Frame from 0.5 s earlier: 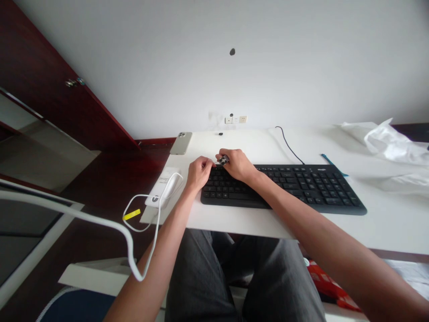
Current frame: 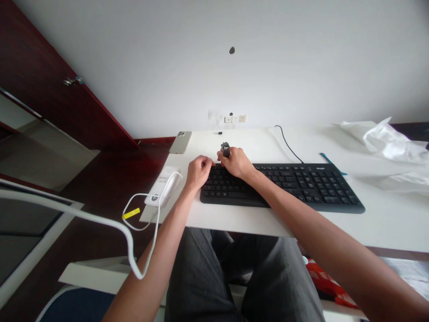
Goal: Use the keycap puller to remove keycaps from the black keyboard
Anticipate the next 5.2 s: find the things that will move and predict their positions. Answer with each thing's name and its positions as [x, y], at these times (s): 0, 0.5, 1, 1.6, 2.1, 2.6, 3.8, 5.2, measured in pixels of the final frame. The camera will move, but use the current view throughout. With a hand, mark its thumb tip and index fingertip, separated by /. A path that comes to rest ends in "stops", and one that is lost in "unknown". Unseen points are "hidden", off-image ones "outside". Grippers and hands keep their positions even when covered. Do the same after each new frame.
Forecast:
black keycap puller tool: [225, 150] [219, 144] [221, 145] [220, 150] [230, 142] [223, 144] [217, 143] [201, 163]
left hand: [210, 161]/[214, 167] [211, 160]/[214, 167] [209, 160]/[213, 166] [207, 159]/[212, 164] [221, 177]/[219, 166] [220, 176]/[218, 167] [216, 176]/[216, 164] [213, 168]/[213, 164]
right hand: [220, 154]/[220, 162] [218, 152]/[219, 159] [215, 156]/[220, 168] [213, 156]/[220, 166] [219, 145]/[223, 159] [216, 150]/[220, 162] [213, 155]/[218, 166] [214, 166]/[213, 168]

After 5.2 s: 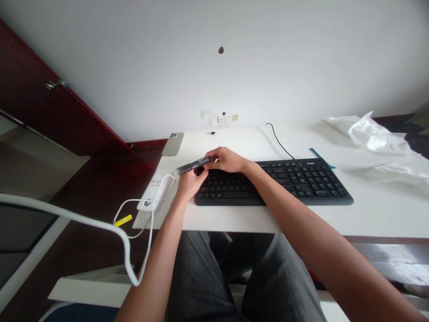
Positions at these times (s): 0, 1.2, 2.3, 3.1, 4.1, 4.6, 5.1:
black keycap puller tool: [194, 165] [198, 160] [202, 151] [213, 135] [216, 151] stops
small black keycap: hidden hidden hidden [202, 151] [208, 137] [214, 133] [224, 134]
left hand: [207, 169]/[207, 164] [206, 168]/[205, 168] [206, 166]/[208, 167] [205, 152]/[204, 151] [212, 137]/[211, 136] [214, 136]/[215, 135] [199, 138]/[202, 135]
right hand: [207, 167]/[207, 168] [201, 165]/[207, 168] [202, 156]/[211, 164] [211, 142]/[209, 144] [222, 142]/[216, 137] [217, 139]/[212, 136] [227, 136]/[223, 135]

